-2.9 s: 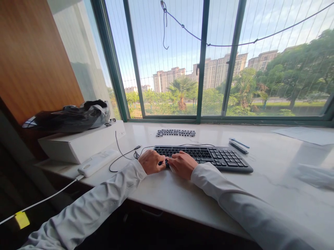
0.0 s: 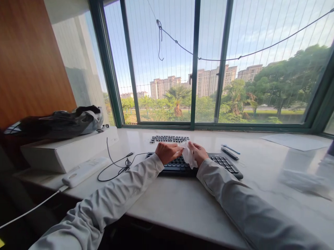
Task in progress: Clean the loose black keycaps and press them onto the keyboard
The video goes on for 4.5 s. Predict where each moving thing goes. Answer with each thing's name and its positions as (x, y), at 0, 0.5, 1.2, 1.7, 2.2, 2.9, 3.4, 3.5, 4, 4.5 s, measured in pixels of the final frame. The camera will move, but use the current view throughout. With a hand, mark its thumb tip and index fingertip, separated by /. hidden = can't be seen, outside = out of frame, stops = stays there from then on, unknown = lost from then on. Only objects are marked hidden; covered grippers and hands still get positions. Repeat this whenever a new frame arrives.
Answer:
white cleaning wipe: (188, 156) (188, 159) (187, 163) (187, 162) (187, 163) (187, 162) (187, 162) (188, 161) (184, 161) (188, 162)

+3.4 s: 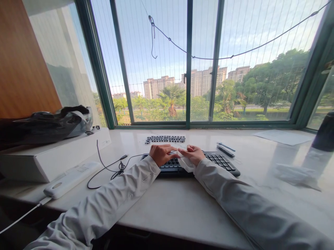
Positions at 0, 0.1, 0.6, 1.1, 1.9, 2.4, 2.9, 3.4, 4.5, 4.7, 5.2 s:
white cleaning wipe: (185, 162) (185, 161) (182, 161) (186, 161) (186, 160) (187, 155) (185, 161) stops
left hand: (181, 156)/(178, 150) (181, 156)/(178, 151) (179, 151)/(177, 148) (180, 153)/(176, 148) (180, 153)/(176, 149) (179, 152)/(177, 148) (176, 151)/(177, 147) (178, 150)/(177, 147) stops
right hand: (179, 149)/(192, 152) (180, 148)/(191, 152) (180, 149)/(177, 148) (179, 149)/(181, 148) (181, 146)/(188, 148) (184, 143)/(190, 146) (179, 149)/(179, 147) (181, 147)/(185, 147) (178, 150)/(177, 148) stops

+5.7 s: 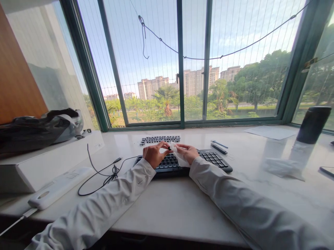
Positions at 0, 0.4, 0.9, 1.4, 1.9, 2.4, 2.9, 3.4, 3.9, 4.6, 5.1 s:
white cleaning wipe: (180, 156) (178, 161) (179, 156) (176, 157) (176, 159) (176, 159) (177, 157) (177, 158) (179, 158) (180, 157) (184, 167)
right hand: (174, 146)/(174, 145) (173, 149)/(176, 149) (175, 145)/(175, 143) (174, 146)/(171, 145) (174, 147)/(172, 147) (173, 148)/(172, 146) (173, 147)/(176, 145) (174, 147)/(180, 145) (174, 147)/(182, 146) (175, 149)/(176, 147) (174, 147)/(172, 148)

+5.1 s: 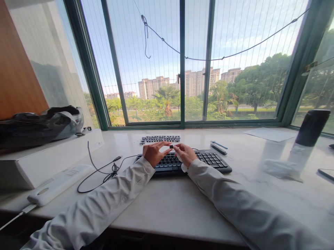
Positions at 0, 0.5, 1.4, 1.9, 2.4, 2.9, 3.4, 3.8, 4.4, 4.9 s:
black keycap: (171, 147) (172, 146) (172, 148) (171, 147) (171, 147) (161, 157) (143, 168) stops
left hand: (172, 148)/(171, 143) (172, 149)/(171, 144) (171, 148)/(170, 148) (172, 146)/(171, 149) (172, 148)/(171, 145) (161, 161)/(163, 157) (145, 165)/(145, 162) (145, 167)/(145, 164) (149, 166)/(146, 165) (151, 165)/(145, 165)
right hand: (174, 147)/(172, 148) (173, 148)/(174, 149) (172, 148)/(172, 151) (172, 149)/(173, 145) (172, 150)/(173, 147) (164, 159)/(165, 157) (154, 175)/(152, 168) (152, 178)/(149, 169) (150, 176)/(145, 167) (149, 175)/(145, 168)

